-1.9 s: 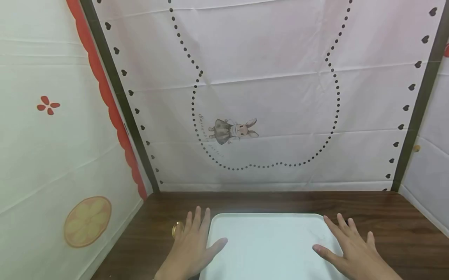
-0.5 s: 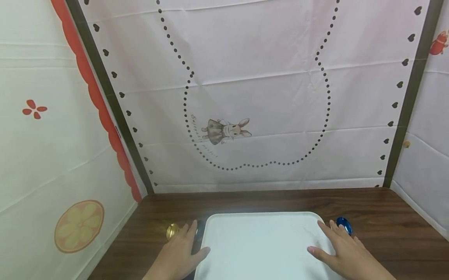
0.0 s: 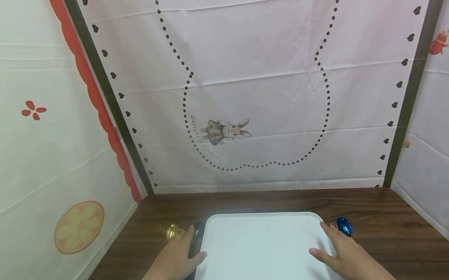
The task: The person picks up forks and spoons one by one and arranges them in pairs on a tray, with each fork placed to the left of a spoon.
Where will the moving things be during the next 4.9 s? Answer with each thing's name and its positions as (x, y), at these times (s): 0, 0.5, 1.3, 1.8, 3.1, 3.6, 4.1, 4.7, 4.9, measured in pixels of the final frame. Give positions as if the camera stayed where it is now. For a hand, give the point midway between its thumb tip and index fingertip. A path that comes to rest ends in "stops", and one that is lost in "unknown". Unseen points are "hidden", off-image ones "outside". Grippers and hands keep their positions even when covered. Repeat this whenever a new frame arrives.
small pink-handled fork: hidden hidden hidden (181, 257) hidden (182, 254) (189, 252) (195, 253) (196, 254)
left hand: (191, 239) (184, 241) (181, 245) (177, 252) (176, 252) (180, 250) (186, 247) (192, 247) (193, 247)
right hand: (307, 236) (308, 238) (309, 242) (314, 252) (323, 254) stops

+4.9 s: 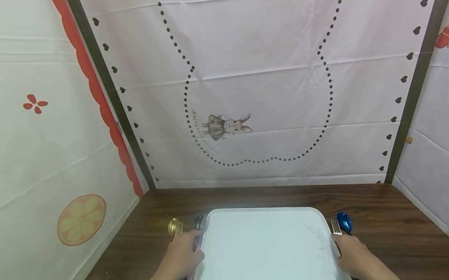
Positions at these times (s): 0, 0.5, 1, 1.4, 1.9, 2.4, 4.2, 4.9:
small pink-handled fork: (196, 248) (201, 250) (206, 250) (209, 251) stops
left hand: (194, 241) (197, 242) (201, 246) (203, 251) (204, 248) (204, 250) (203, 252) (197, 246)

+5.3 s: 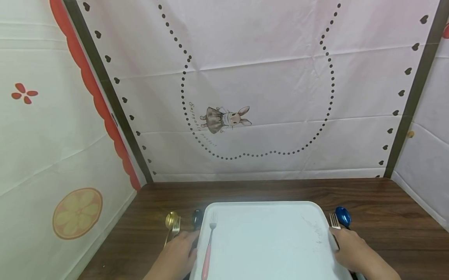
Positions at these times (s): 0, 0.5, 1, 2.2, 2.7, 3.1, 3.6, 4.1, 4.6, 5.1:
long dark spoon: (191, 243) (191, 243) (191, 243) (191, 243) (190, 243) (191, 243) (193, 243) (198, 243) (202, 244) (207, 245)
left hand: (191, 239) (188, 238) (187, 237) (184, 237) (183, 238) (184, 236) (187, 235) (193, 238) (199, 235) (201, 235)

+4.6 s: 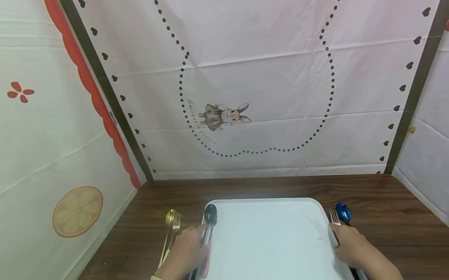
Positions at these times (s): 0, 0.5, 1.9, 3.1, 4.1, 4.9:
long dark spoon: (202, 242) (206, 242) (213, 247) (217, 246) (219, 246) (222, 245)
left hand: (199, 233) (201, 233) (205, 245) (209, 244) (210, 259) (216, 249)

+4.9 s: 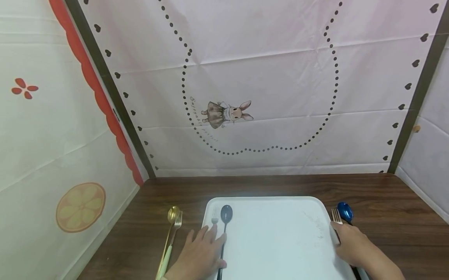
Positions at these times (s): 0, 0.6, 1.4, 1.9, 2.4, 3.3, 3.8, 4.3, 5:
left hand: (218, 246) (218, 246) (218, 243) (206, 236) (195, 232) (185, 234) (176, 239) (173, 241) (177, 237)

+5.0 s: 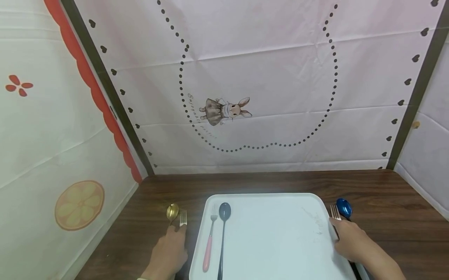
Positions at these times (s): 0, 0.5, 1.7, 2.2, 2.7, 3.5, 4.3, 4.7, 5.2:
green-handled fork: (177, 243) (184, 241) (196, 237) (202, 236) (209, 235) (219, 236) (234, 240) (238, 243) (239, 245)
left hand: (176, 235) (182, 232) (195, 230) (202, 228) (207, 228) (216, 227) (229, 228) (233, 232) (229, 241)

